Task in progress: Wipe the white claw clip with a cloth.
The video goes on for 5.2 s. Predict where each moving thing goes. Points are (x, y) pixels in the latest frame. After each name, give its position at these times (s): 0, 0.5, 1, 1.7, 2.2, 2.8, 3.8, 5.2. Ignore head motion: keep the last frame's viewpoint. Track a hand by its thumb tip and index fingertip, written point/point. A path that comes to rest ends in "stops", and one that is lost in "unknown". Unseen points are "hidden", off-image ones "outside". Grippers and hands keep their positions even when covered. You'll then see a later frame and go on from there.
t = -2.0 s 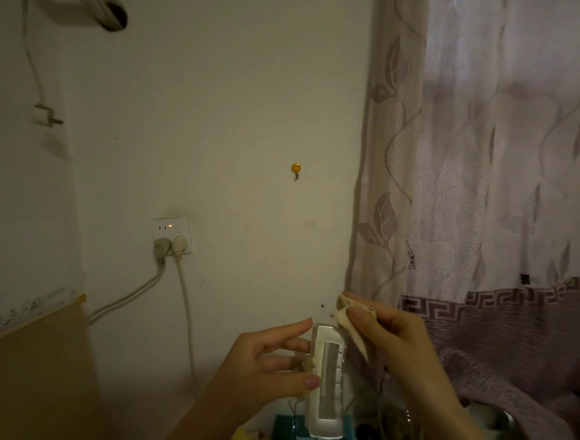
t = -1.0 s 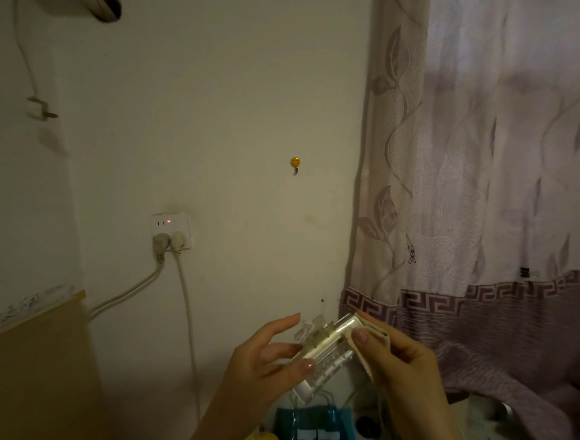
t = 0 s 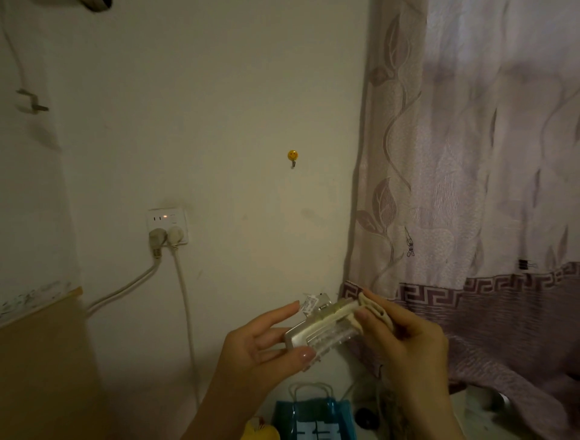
white rectangular claw clip: (324, 330) (324, 331) (318, 339) (328, 352) (325, 358) (317, 360) (319, 384) (319, 364)
small beige cloth: (373, 314) (353, 319) (339, 325) (370, 324) (357, 337) (354, 350) (355, 378) (348, 373)
left hand: (308, 361)/(299, 309) (314, 356)/(300, 310) (309, 360)/(301, 317) (302, 359)/(304, 331) (299, 351)/(304, 326) (292, 345)/(288, 322) (299, 356)/(302, 331) (315, 362)/(318, 352)
right hand: (356, 316)/(362, 292) (338, 335)/(342, 300) (326, 335)/(333, 306) (361, 323)/(356, 304) (337, 341)/(337, 323) (336, 346)/(336, 330) (338, 374)/(328, 356) (332, 361)/(336, 348)

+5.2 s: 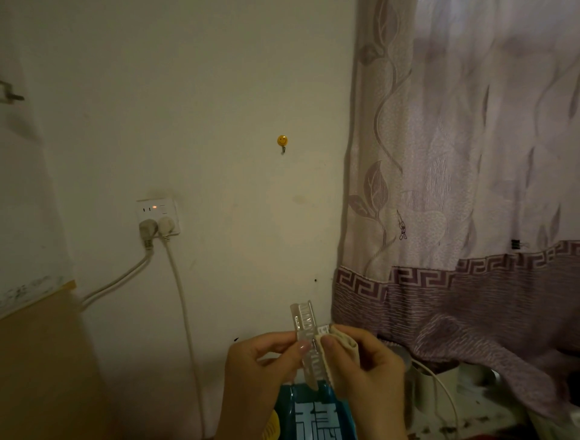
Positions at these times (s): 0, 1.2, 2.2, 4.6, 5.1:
white rectangular claw clip: (308, 347) (315, 351) (306, 354) hidden outside
small beige cloth: (337, 354) (335, 372) (333, 396) outside outside
right hand: (321, 343)/(325, 330) (321, 362)/(304, 347) (325, 387)/(313, 360) outside outside

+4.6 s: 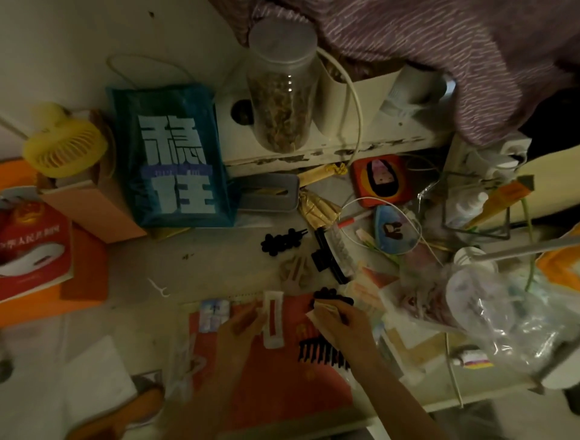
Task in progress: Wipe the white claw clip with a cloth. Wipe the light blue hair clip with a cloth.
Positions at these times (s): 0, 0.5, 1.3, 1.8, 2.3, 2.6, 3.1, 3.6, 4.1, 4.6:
light blue star-shaped hair clip: (185, 365) (185, 365) (185, 365) (171, 358) (73, 353) outside hidden hidden hidden hidden
small beige cloth: (323, 315) (326, 321) (265, 344) (230, 378) (164, 393) (46, 422) outside hidden hidden hidden
right hand: (316, 311)/(312, 304) (318, 313)/(316, 307) (258, 336)/(256, 336) (223, 370)/(221, 370) (153, 381)/(166, 380) (33, 399)/(31, 374) outside unknown

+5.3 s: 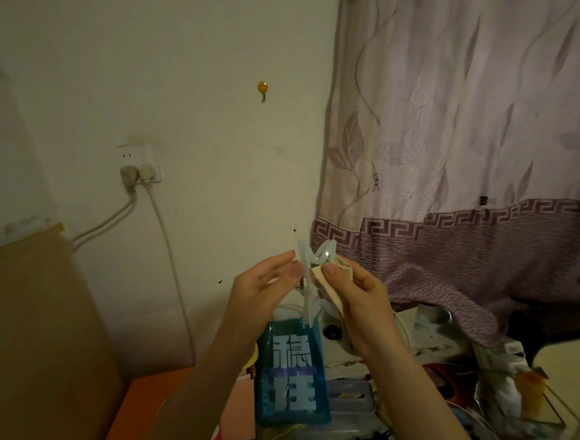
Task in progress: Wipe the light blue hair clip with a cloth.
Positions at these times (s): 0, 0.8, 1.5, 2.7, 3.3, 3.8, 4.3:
light blue star-shaped hair clip: (312, 277) (300, 232) (315, 246) (278, 233) (285, 254) (282, 277) (290, 291)
small beige cloth: (331, 281) (326, 251) (341, 220) (334, 266) (318, 297) (329, 321) (321, 333)
left hand: (303, 268)/(300, 250) (302, 248)/(282, 195) (307, 257)/(300, 197) (266, 236)/(248, 204) (290, 277)/(258, 245) (280, 297)/(254, 261) (288, 313)/(261, 268)
right hand: (326, 268)/(317, 260) (320, 239)/(311, 229) (336, 208)/(322, 206) (332, 251)/(314, 256) (317, 282)/(301, 280) (320, 304)/(309, 308) (313, 313)/(301, 318)

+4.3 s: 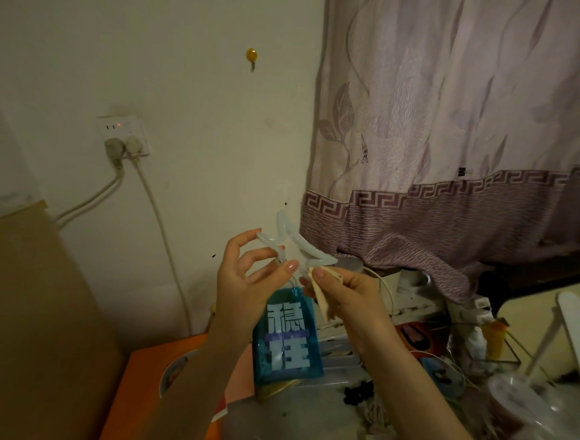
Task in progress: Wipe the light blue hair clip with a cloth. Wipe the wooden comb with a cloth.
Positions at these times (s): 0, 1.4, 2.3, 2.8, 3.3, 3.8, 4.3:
light blue star-shaped hair clip: (295, 249) (325, 313) (380, 438) outside outside outside outside
small beige cloth: (323, 287) (354, 280) (416, 393) outside outside outside outside
left hand: (295, 267)/(266, 230) (310, 303)/(314, 271) (376, 439)/(367, 410) outside outside outside outside
right hand: (315, 269)/(304, 276) (342, 274)/(329, 272) (401, 391)/(403, 392) outside outside outside outside

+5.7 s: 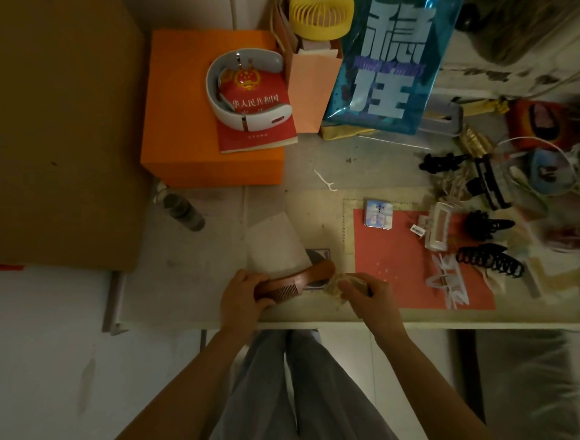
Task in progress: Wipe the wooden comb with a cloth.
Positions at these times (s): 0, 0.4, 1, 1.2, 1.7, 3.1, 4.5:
wooden comb: (295, 282) (290, 273) (319, 128) outside hidden hidden hidden
small beige cloth: (352, 285) (355, 284) (366, 163) (424, 49) hidden hidden hidden
left hand: (275, 298)/(267, 280) (273, 286)/(267, 278) (288, 180)/(293, 171) (315, 90)/(319, 58) unknown
right hand: (340, 281)/(337, 285) (347, 271)/(344, 282) (374, 140)/(360, 132) outside/(409, 3) unknown

